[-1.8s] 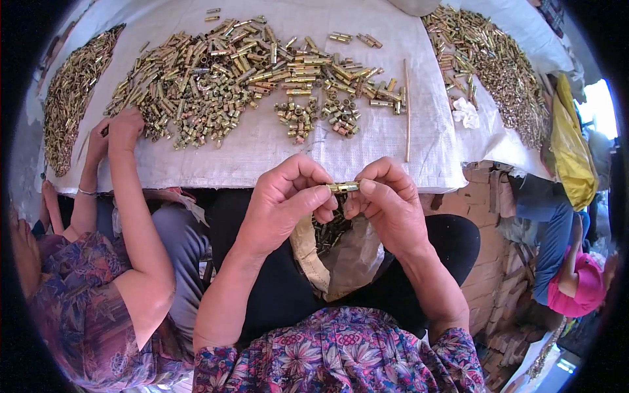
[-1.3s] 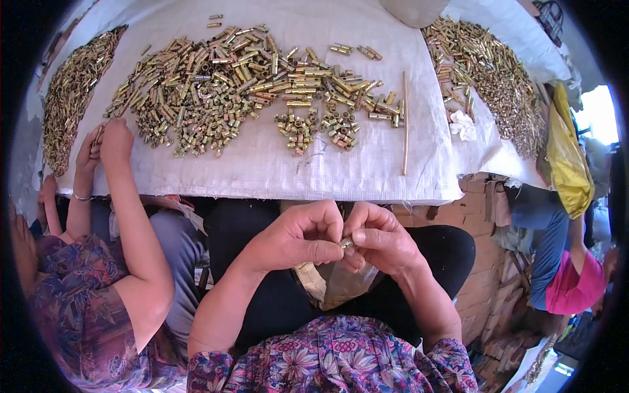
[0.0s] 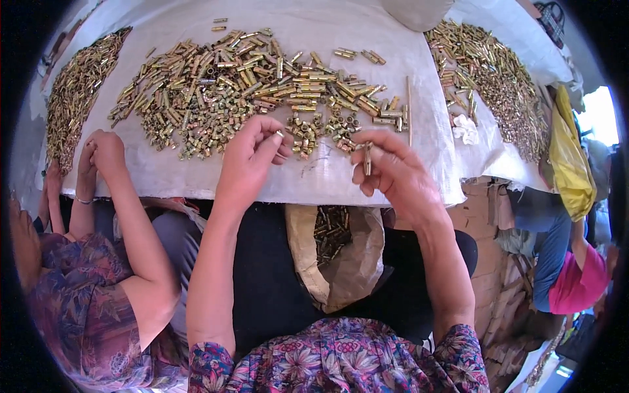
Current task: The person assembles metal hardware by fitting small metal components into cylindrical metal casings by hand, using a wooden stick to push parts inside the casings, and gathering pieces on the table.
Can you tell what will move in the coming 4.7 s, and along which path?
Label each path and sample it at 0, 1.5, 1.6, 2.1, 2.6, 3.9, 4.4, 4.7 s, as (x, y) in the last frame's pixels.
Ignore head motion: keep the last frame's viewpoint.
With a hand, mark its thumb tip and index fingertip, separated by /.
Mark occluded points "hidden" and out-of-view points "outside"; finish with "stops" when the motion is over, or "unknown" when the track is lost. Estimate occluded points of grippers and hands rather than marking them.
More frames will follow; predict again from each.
brass cylindrical casing: hidden hidden hidden (351, 102) (357, 160) (348, 229) hidden hidden
brass cylindrical casing: (391, 114) (391, 114) (391, 114) (391, 114) (391, 114) (391, 114) (378, 114) (379, 121)
left hand: (278, 135)/(286, 133) (288, 181)/(281, 174) (277, 164)/(273, 157) (288, 144)/(286, 118) (301, 158)/(304, 152) (342, 230)/(343, 219) (294, 164)/(284, 154) (308, 160)/(295, 152)
right hand: (373, 152)/(356, 139) (375, 126)/(373, 123) (363, 105)/(361, 102) (356, 104)/(360, 100) (367, 167)/(363, 162) (356, 230)/(355, 225) (390, 118)/(385, 107) (391, 130)/(391, 118)

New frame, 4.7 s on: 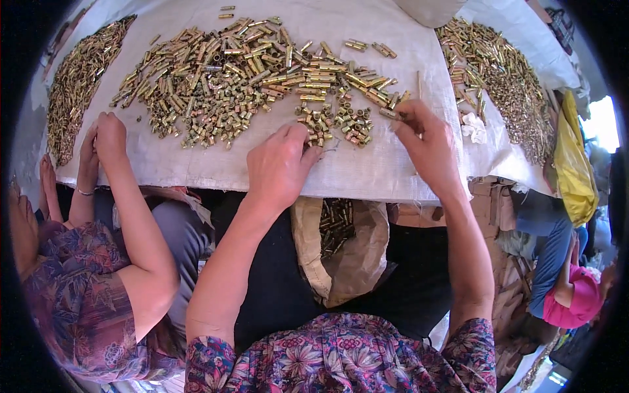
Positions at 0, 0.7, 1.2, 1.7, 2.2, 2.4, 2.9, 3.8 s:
brass cylindrical casing: (390, 114) (354, 192) (349, 196) (351, 208) hidden hidden hidden hidden
small metal insert: hidden (325, 175) (334, 193) hidden hidden hidden hidden hidden
brass cylindrical casing: (410, 116) (410, 116) (410, 116) (410, 116) (410, 116) (409, 114) (408, 123) (368, 179)
left hand: (315, 151)/(301, 142) (322, 181)/(326, 174) (327, 193)/(329, 189) (335, 206)/(329, 207) (325, 207)/(316, 201) (297, 166)/(289, 162) (309, 152)/(302, 139) (320, 168)/(309, 167)
right hand: (400, 125)/(400, 112) (369, 186)/(368, 183) (363, 192)/(362, 193) (363, 202)/(363, 207) (407, 154)/(404, 149) (416, 117)/(417, 105) (405, 128)/(409, 119) (383, 169)/(381, 170)

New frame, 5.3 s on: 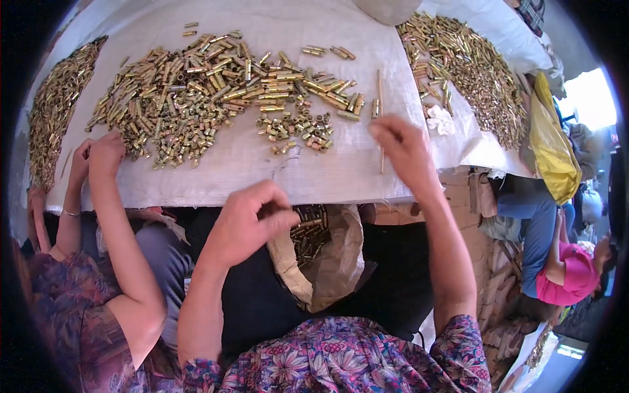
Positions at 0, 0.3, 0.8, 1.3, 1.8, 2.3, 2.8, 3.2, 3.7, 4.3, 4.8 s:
brass cylindrical casing: (375, 108) (377, 110) (366, 133) (327, 162) (319, 183) (322, 190) (328, 215) hidden hidden hidden hidden
small metal insert: hidden hidden hidden (299, 154) (310, 184) hidden hidden hidden hidden hidden hidden
brass cylindrical casing: (359, 104) (359, 104) (359, 104) (359, 104) (359, 104) (359, 104) (359, 104) (359, 104) (357, 102) (339, 199) (328, 212)
small metal insert: hidden hidden hidden (307, 172) (307, 172) (307, 172) (307, 172) (307, 172) (310, 171) (315, 195) (320, 209)
left hand: (297, 223)/(284, 208) (274, 169)/(265, 160) (285, 149)/(279, 145) (297, 158)/(293, 160) (306, 186)/(304, 182) (308, 187)/(306, 188) (323, 219)/(320, 209) (310, 211)/(305, 201) (311, 178)/(306, 165) (315, 196)/(310, 193) (317, 211)/(315, 208)
right hand: (372, 135)/(372, 130) (378, 112)/(380, 98) (377, 123)/(376, 123) (344, 153)/(343, 156) (339, 171)/(337, 174) (343, 178)/(338, 185) (344, 198)/(339, 207) (361, 139)/(361, 138) (363, 98)/(371, 96) (345, 202)/(342, 190) (341, 207)/(336, 207)

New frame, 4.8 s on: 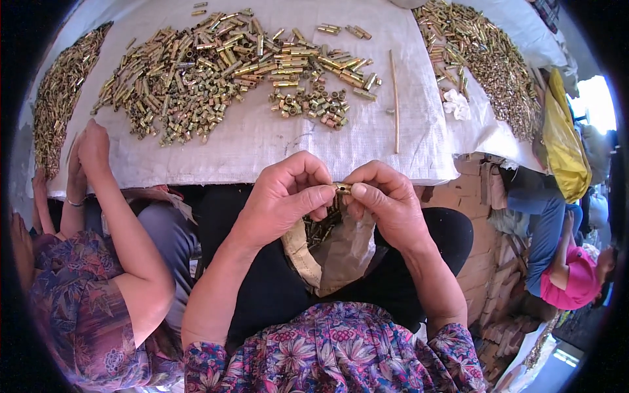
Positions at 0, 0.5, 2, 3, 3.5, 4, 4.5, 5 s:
brass cylindrical casing: (343, 188) (344, 228) hidden hidden hidden hidden hidden hidden
brass cylindrical casing: (365, 94) (365, 94) (365, 137) (345, 166) (351, 195) (349, 187) hidden hidden
small metal insert: hidden hidden (336, 136) (333, 166) hidden hidden hidden hidden
brass cylindrical casing: (370, 82) (370, 82) (370, 82) (370, 82) (370, 82) (370, 82) (370, 80) (376, 135)
left hand: (330, 189)/(327, 186) (338, 235)/(333, 213) (330, 141)/(331, 137) (327, 164)/(329, 162) (341, 197)/(347, 189) (336, 187)/(339, 185) (331, 169)/(319, 160) (338, 128)/(329, 119)
right hand: (354, 186)/(348, 186) (353, 220)/(351, 221) (378, 126)/(380, 130) (364, 160)/(365, 165) (368, 183)/(365, 187) (365, 176)/(360, 183) (370, 86)/(379, 71) (385, 146)/(373, 119)

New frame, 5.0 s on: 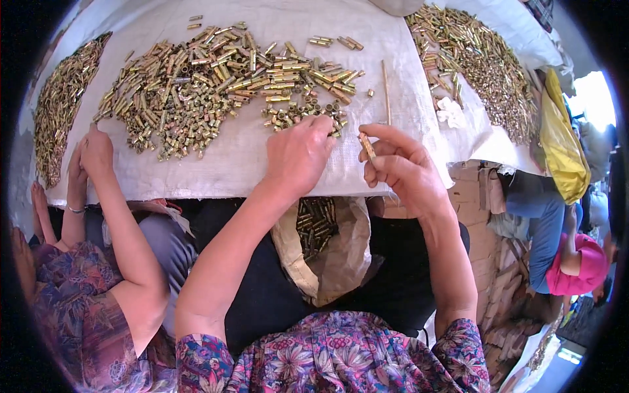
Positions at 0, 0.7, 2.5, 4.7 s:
brass cylindrical casing: (368, 147) (350, 191) (343, 230) (355, 195)
small metal insert: hidden (334, 186) (334, 229) hidden
left hand: (332, 140)/(322, 132) (329, 186)/(336, 179) (329, 223)/(325, 220) (342, 192)/(338, 191)
right hand: (378, 158)/(366, 131) (366, 188)/(355, 184) (357, 226)/(347, 226) (367, 191)/(358, 192)

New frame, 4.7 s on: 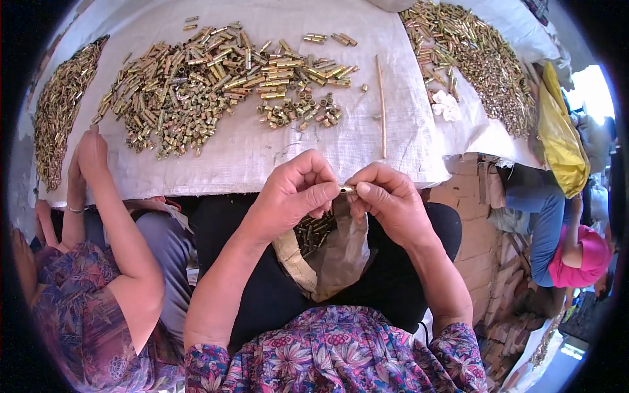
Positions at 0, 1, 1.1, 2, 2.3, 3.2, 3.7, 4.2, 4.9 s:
brass cylindrical casing: hidden hidden hidden (332, 91) (327, 92) (330, 184) (320, 190) (325, 217) hidden
small metal insert: (376, 116) (376, 116) hidden hidden hidden (305, 184) (308, 192) hidden hidden
left hand: (335, 185)/(332, 185) (367, 134)/(363, 126) (368, 122)/(367, 118) (309, 147)/(306, 138) (304, 145)/(303, 136) (297, 181)/(300, 179) (301, 192)/(303, 188) (309, 224)/(308, 215) (275, 162)/(265, 158)
right hand: (361, 185)/(352, 186) (369, 207)/(363, 204) (388, 172)/(382, 170) (350, 100)/(349, 95) (340, 91)/(340, 86) (330, 184)/(320, 168) (336, 180)/(334, 183) (334, 214)/(333, 210) (343, 201)/(343, 192)

